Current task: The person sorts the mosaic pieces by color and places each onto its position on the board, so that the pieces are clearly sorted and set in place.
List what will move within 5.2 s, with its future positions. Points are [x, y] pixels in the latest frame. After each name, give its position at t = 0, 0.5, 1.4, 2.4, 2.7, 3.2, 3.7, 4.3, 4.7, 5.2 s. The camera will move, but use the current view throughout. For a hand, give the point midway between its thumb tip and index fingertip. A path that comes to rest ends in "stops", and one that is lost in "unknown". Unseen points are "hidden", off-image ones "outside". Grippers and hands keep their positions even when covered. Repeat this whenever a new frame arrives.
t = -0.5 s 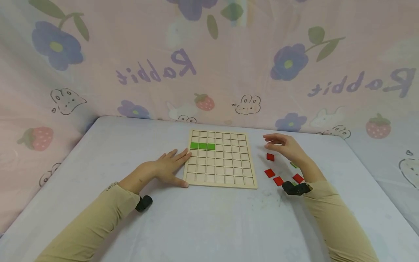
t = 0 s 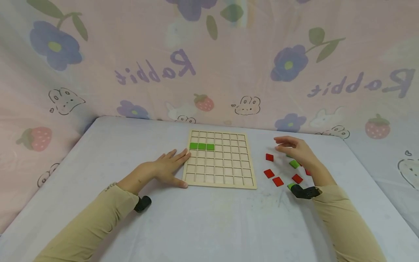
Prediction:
green square mosaic tile: [290, 154] [290, 154] [290, 154] [288, 156] [287, 154] [283, 152] [275, 150] [266, 149] [261, 150] [254, 149]
right hand: [279, 144] [284, 146] [289, 152] [290, 155] [289, 154] [286, 151] [278, 150] [270, 149] [263, 149] [256, 149]

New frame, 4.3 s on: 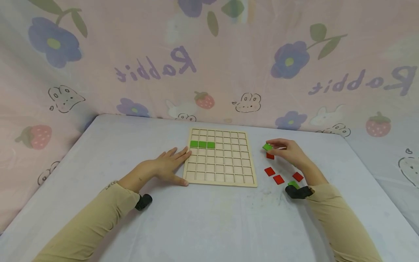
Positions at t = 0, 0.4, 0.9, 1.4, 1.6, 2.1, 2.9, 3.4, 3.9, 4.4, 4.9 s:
green square mosaic tile: [267, 147] [261, 147] [254, 147] [247, 146] [244, 146] [237, 145] [227, 145] [222, 146] stops
right hand: [270, 147] [264, 146] [256, 147] [250, 146] [246, 145] [239, 144] [229, 144] [224, 146] [221, 145] [224, 144] [231, 144]

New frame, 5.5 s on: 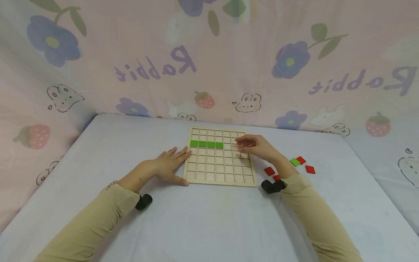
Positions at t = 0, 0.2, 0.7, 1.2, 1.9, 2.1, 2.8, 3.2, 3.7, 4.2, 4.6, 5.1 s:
right hand: [239, 145] [242, 146] [251, 149] [261, 151] [267, 153] [269, 155] [280, 162] [287, 167] [291, 172] [296, 180] [297, 185] [296, 186]

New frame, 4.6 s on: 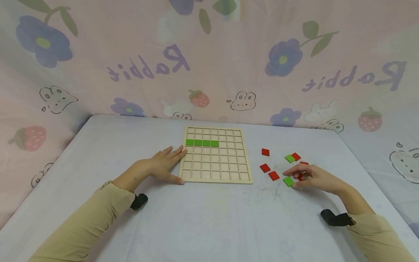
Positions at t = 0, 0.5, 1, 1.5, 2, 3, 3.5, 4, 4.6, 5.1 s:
green square mosaic tile: [289, 182] [286, 180] [284, 174] [277, 169] [268, 164] [253, 157] [247, 149] [241, 145] [235, 142] [229, 142]
right hand: [292, 181] [290, 182] [289, 177] [282, 171] [272, 166] [257, 158] [250, 150] [244, 146] [238, 142] [231, 143]

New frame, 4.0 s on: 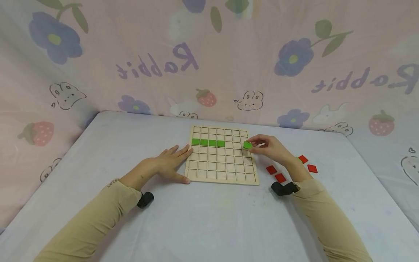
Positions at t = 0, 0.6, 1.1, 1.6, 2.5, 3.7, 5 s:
green square mosaic tile: [247, 146] [242, 142] [235, 142] [231, 144] stops
right hand: [250, 147] [244, 143] [237, 143] [233, 144] [232, 145] [253, 145] [282, 148]

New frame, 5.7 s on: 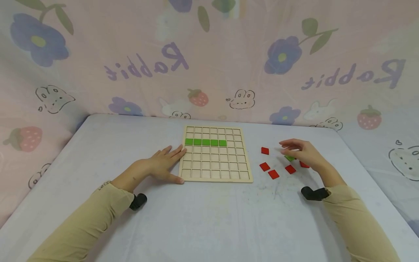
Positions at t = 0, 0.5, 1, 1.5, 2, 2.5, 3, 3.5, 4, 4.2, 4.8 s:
green square mosaic tile: [289, 158] [289, 158] [290, 158] [287, 157] [285, 157] [278, 154] [272, 151] [263, 149] [256, 147] [252, 147] [243, 145]
right hand: [284, 148] [287, 152] [291, 157] [291, 158] [288, 158] [282, 155] [275, 152] [266, 150] [259, 148] [257, 147] [247, 145]

